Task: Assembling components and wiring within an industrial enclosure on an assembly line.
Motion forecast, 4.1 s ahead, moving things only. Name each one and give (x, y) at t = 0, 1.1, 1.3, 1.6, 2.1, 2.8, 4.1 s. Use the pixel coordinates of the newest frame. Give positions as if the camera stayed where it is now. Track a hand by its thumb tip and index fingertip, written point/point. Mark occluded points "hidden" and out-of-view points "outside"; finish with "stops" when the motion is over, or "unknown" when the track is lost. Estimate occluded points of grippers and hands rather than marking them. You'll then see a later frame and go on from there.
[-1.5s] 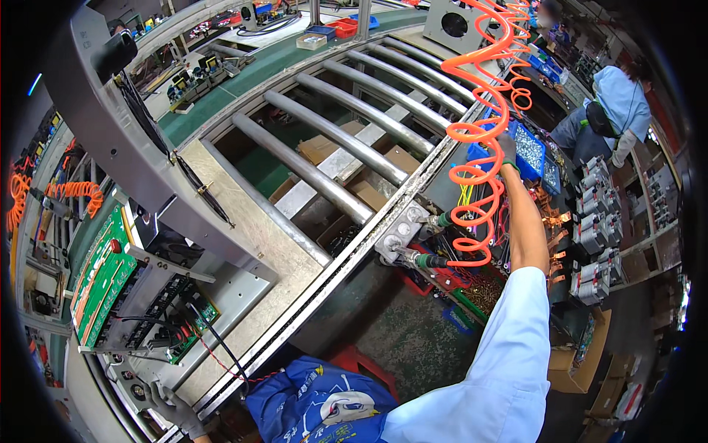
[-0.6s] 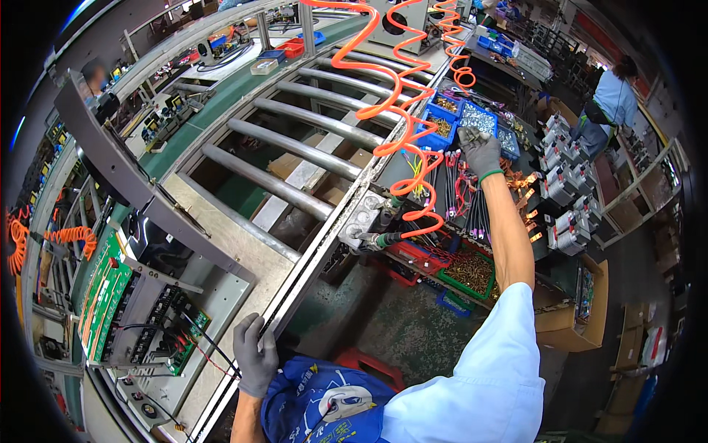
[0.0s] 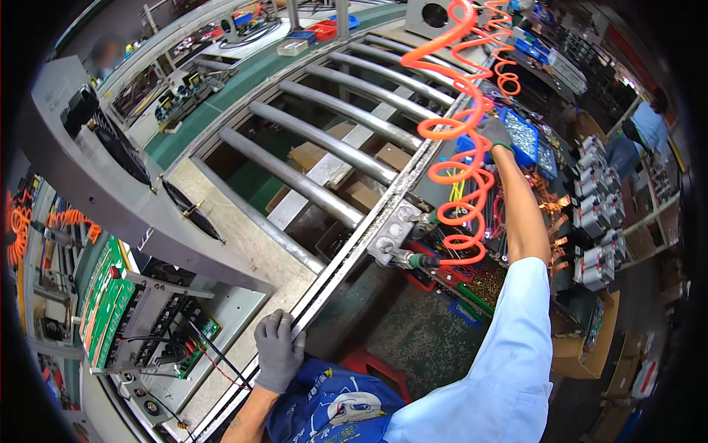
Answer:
silver pneumatic screwdriver: (403, 259) (403, 259) (403, 259) (403, 259) (403, 259) (403, 259) (417, 235)
yellow wire with blue terminal: hidden hidden hidden hidden (225, 367) (166, 377) (174, 386)
left hand: (301, 335)/(289, 316) (301, 332)/(290, 312) (302, 330)/(289, 311) (305, 330)/(291, 312) (243, 391)/(246, 374) (179, 395)/(170, 392) (202, 405)/(196, 401)
right hand: (479, 127)/(481, 129) (458, 160)/(470, 162) (468, 154)/(474, 161) (532, 151)/(533, 153) (238, 382)/(251, 374) (183, 377)/(195, 374) (420, 229)/(428, 216)

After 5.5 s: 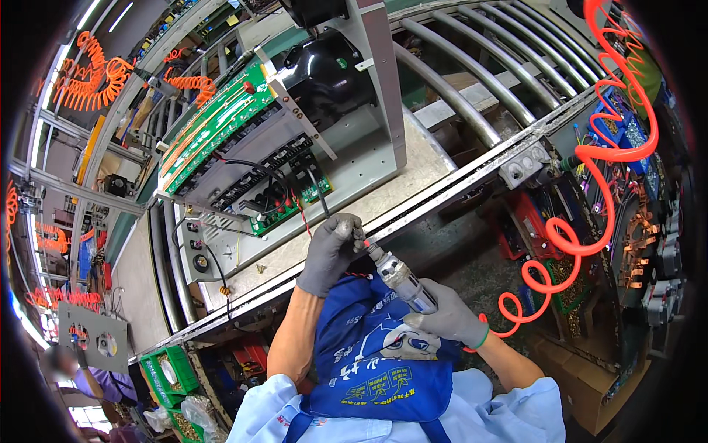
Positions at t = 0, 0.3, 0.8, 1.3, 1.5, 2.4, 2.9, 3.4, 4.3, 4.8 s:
silver pneumatic screwdriver: (407, 286) (399, 284) (394, 229) (379, 228) (376, 228) (365, 224) (362, 230) (362, 229) (373, 219) (375, 216)
orange coiled air hose: (575, 233) (542, 215) (519, 171) (499, 158) (494, 159) (478, 157) (466, 136) (472, 144) (481, 140) (480, 142)
left hand: (346, 222)/(357, 224) (341, 213)/(351, 218) (338, 183)/(326, 156) (333, 186)/(333, 160) (333, 186)/(334, 162) (330, 182)/(334, 163) (331, 185)/(335, 165) (332, 186)/(335, 166) (337, 184)/(336, 161) (337, 185)/(337, 158)
right hand: (407, 321)/(406, 291) (401, 318)/(393, 298) (382, 256)/(389, 243) (365, 246)/(373, 239) (362, 245)/(370, 239) (357, 227)/(357, 236) (354, 233)/(354, 239) (353, 230)/(354, 236) (361, 227)/(365, 232) (362, 225)/(366, 230)

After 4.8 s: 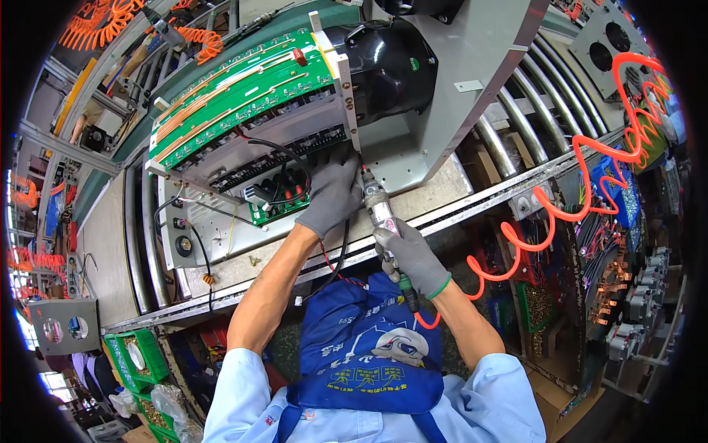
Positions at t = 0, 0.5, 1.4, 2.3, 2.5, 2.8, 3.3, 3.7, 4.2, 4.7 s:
silver pneumatic screwdriver: (385, 221) (386, 217) (390, 210) (336, 282) (316, 297) (311, 304) (303, 290) (310, 284) (309, 287) (292, 279)
orange coiled air hose: (551, 207) (554, 202) (566, 190) (536, 266) (522, 275) (518, 280) (500, 294) (511, 268) (520, 265) (499, 241)
yellow wire with blue terminal: (232, 229) (232, 229) (232, 229) (232, 229) (232, 229) (232, 229) (232, 229) (244, 225) (240, 235) (219, 213)
left hand: (352, 182)/(357, 153) (352, 178)/(355, 149) (362, 175)/(358, 164) (250, 260)/(248, 255) (243, 258)/(249, 256) (243, 254)/(254, 258) (235, 227)/(239, 220) (233, 189)/(231, 185) (230, 202)/(229, 195) (219, 207)/(227, 204)
right hand: (378, 232)/(378, 236) (378, 229)/(379, 231) (387, 222)/(389, 223) (333, 312)/(340, 286) (319, 327)/(322, 296) (313, 334)/(316, 299) (303, 323)/(311, 300) (308, 315)/(318, 296) (308, 317)/(316, 297) (292, 307)/(299, 293)

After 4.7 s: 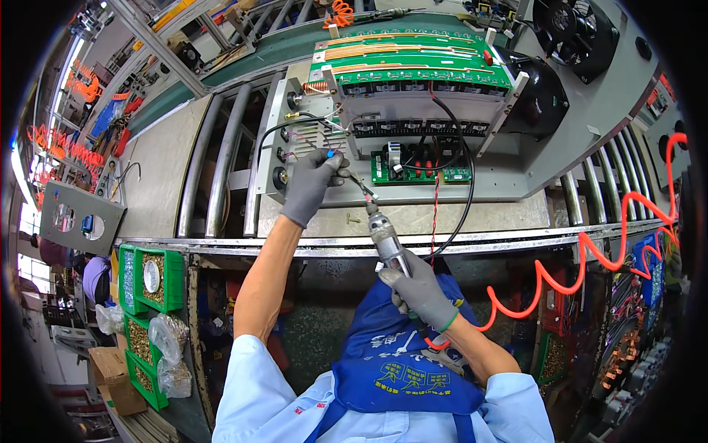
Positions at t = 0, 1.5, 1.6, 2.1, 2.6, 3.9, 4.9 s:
silver pneumatic screwdriver: (389, 248) (385, 250) (387, 250) (374, 235) (364, 234) (359, 246) (360, 231)
orange coiled air hose: (580, 260) (577, 257) (580, 256) (562, 242) (545, 240) (558, 289) (547, 267)
yellow wire with blue terminal: (331, 162) (324, 201) (323, 202) (316, 210) (322, 177) (355, 195) (389, 176)
left hand: (335, 156)/(340, 157) (335, 173)/(339, 174) (335, 173)/(338, 175) (338, 165)/(342, 163) (339, 151)/(345, 148) (327, 168)/(337, 170) (350, 172)/(354, 164)
right hand: (383, 274)/(386, 266) (378, 278)/(384, 261) (378, 278)/(384, 261) (366, 252)/(366, 254) (355, 239)/(355, 244) (347, 259)/(356, 244) (346, 245)/(350, 248)

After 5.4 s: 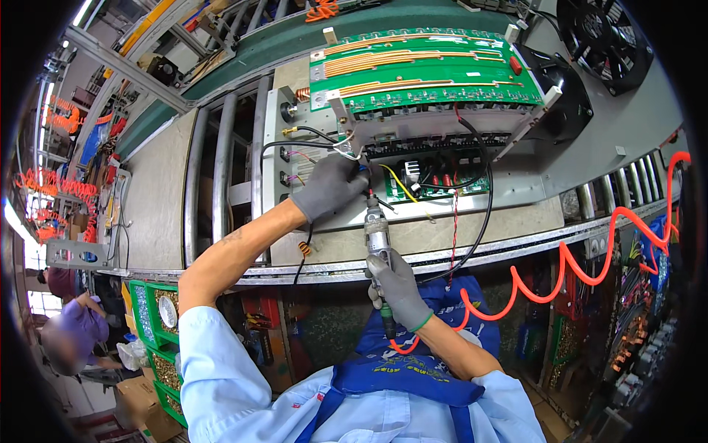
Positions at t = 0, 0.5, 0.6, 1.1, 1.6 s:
orange coiled air hose: (564, 264) (560, 266) (558, 267) (554, 260) (557, 238)
left hand: (366, 177)/(360, 174) (360, 176)/(354, 175) (360, 175)/(354, 174) (358, 175)/(351, 172) (352, 175)/(350, 163)

